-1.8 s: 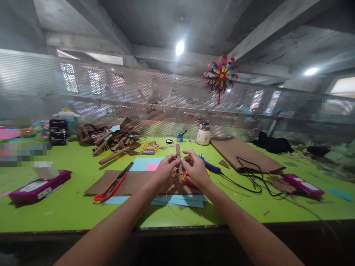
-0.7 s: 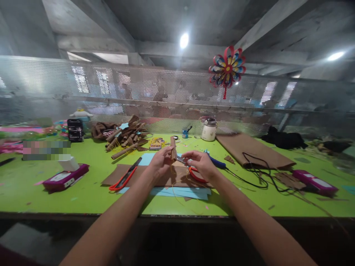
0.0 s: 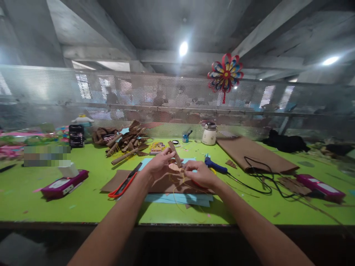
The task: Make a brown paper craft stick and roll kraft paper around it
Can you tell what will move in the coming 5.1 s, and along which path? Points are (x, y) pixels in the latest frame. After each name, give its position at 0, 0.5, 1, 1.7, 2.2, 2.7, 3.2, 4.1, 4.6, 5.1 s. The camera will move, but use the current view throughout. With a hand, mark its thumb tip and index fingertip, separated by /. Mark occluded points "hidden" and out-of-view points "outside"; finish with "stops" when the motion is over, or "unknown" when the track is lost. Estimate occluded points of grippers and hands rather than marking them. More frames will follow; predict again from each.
brown paper craft stick: (175, 154) (173, 152) (181, 155) (191, 148) (194, 149) (200, 147) (197, 153) (195, 155) (205, 149) (202, 151)
thin yellow string: (176, 188) (182, 183) (188, 186) (191, 186) (194, 182) (199, 179) (195, 179) (190, 181) (183, 152) (182, 155)
left hand: (176, 154)/(177, 150) (174, 152)/(175, 149) (185, 158)/(185, 156) (167, 149)/(168, 146) (172, 155)/(171, 160) (173, 151)/(173, 152) (157, 160)/(158, 163) (143, 146)/(143, 159) (126, 146)/(124, 161) (112, 149)/(119, 152)
right hand: (184, 173)/(185, 178) (195, 159)/(197, 165) (183, 165)/(182, 163) (195, 154)/(194, 158) (201, 150)/(200, 154) (209, 147)/(211, 152) (208, 151)/(207, 155) (206, 153)/(208, 158) (218, 146)/(218, 151) (214, 150)/(214, 154)

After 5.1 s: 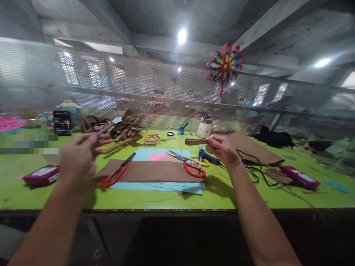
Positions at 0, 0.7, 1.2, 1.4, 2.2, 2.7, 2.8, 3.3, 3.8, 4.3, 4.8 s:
brown paper craft stick: (197, 141) (202, 137) (205, 133) (207, 133) (207, 131) (212, 128) (212, 127) (195, 142) (184, 147) (183, 147) (197, 138)
thin yellow string: (177, 145) (185, 151) (189, 152) (192, 154) (193, 161) (193, 152) (192, 150) (168, 150) (154, 150) (152, 149) (165, 157)
left hand: (102, 136)/(110, 140) (190, 163)/(192, 160) (191, 171)/(195, 163) (202, 177)/(209, 165) (200, 182)/(205, 181) (186, 160)/(188, 168) (174, 155)/(177, 163) (129, 134)/(126, 144) (124, 145)/(114, 150) (123, 145)/(112, 147) (93, 148)/(79, 152)
right hand: (209, 140)/(209, 145) (214, 138)/(214, 143) (218, 135)/(219, 141) (219, 134)/(219, 141) (218, 134)/(219, 140) (222, 132)/(222, 137) (221, 131)/(222, 136) (207, 141)/(207, 146) (196, 146)/(196, 151) (195, 148)/(195, 154) (210, 139)/(210, 143)

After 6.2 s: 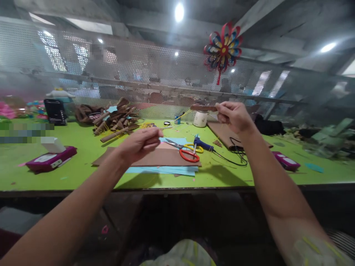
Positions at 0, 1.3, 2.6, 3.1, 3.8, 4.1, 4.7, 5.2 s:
brown paper craft stick: (204, 108) (158, 148) (163, 148) (160, 146) (160, 145) (154, 143) (155, 147) (156, 146)
thin yellow string: (173, 123) (120, 166) (145, 170) (141, 176) (138, 180) (136, 182) (169, 160) (169, 160)
right hand: (216, 107)/(216, 113) (168, 143)/(174, 148) (226, 143)/(223, 145) (179, 146)/(176, 140) (192, 144)/(190, 147) (174, 156)/(174, 158) (172, 162)/(174, 164) (176, 161)/(179, 165)

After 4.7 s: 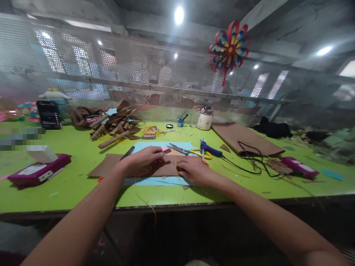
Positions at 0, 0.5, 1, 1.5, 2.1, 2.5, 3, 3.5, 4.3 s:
brown paper craft stick: (161, 154) (162, 153) (163, 153) (166, 151) (170, 155) (170, 157) (173, 160) stops
thin yellow string: (176, 168) (177, 168) (175, 165) (181, 171) (190, 169) (192, 164) (145, 198) stops
small brown kraft paper piece: (186, 188) (186, 188) (186, 188) (186, 188) (186, 188) (186, 188) (187, 187) (189, 187) (206, 190)
left hand: (168, 154)/(165, 160) (168, 154)/(165, 161) (168, 155)/(166, 161) (171, 155)/(169, 159) (174, 157)/(174, 158) (173, 160)/(171, 162) (182, 161)/(177, 159) stops
right hand: (180, 171)/(182, 173) (185, 170)/(188, 174) (178, 178)/(174, 178) (221, 173)/(215, 175) (213, 137)/(209, 137) (204, 144)/(200, 142) (192, 199)/(195, 197) (192, 188)/(193, 190) (215, 170)/(214, 172)

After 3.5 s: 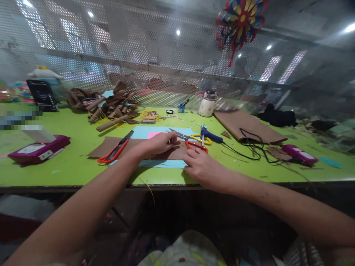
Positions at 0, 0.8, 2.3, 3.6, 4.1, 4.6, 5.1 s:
thin yellow string: (144, 181) (144, 181) (147, 185) (143, 184) (146, 186) (148, 189) (140, 186)
small brown kraft paper piece: (186, 169) (202, 172) (219, 168) (217, 162) (194, 170) (185, 174) (185, 174)
light blue paper sheets: (164, 164) (164, 164) (173, 155) (172, 148) (172, 149) (173, 146) (172, 149)
long brown kraft paper sheet: (155, 156) (155, 156) (153, 146) (107, 143) (108, 144) (108, 145) (112, 145)
left hand: (179, 145)/(175, 144) (178, 145)/(175, 145) (171, 147)/(175, 148) (167, 142)/(163, 145) stops
right hand: (189, 170)/(190, 172) (213, 153)/(212, 155) (221, 183)/(216, 167) (224, 166)/(215, 166) (205, 169)/(199, 170) (203, 155)/(194, 151) (206, 168)/(193, 154)

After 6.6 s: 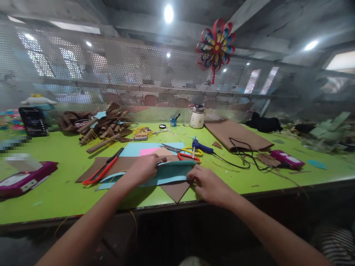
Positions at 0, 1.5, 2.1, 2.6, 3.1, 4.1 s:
brown paper craft stick: hidden (151, 164) (150, 165) (151, 162) (145, 160) (140, 160)
thin yellow string: hidden (130, 214) (128, 213) (125, 210) (172, 168) (168, 166)
light blue paper sheets: (162, 175) (156, 184) stops
right hand: (200, 182)/(191, 182) (200, 157)/(201, 157) (204, 161)/(202, 159) (208, 165)/(204, 167) (208, 156)/(203, 156) (207, 151)/(206, 155)

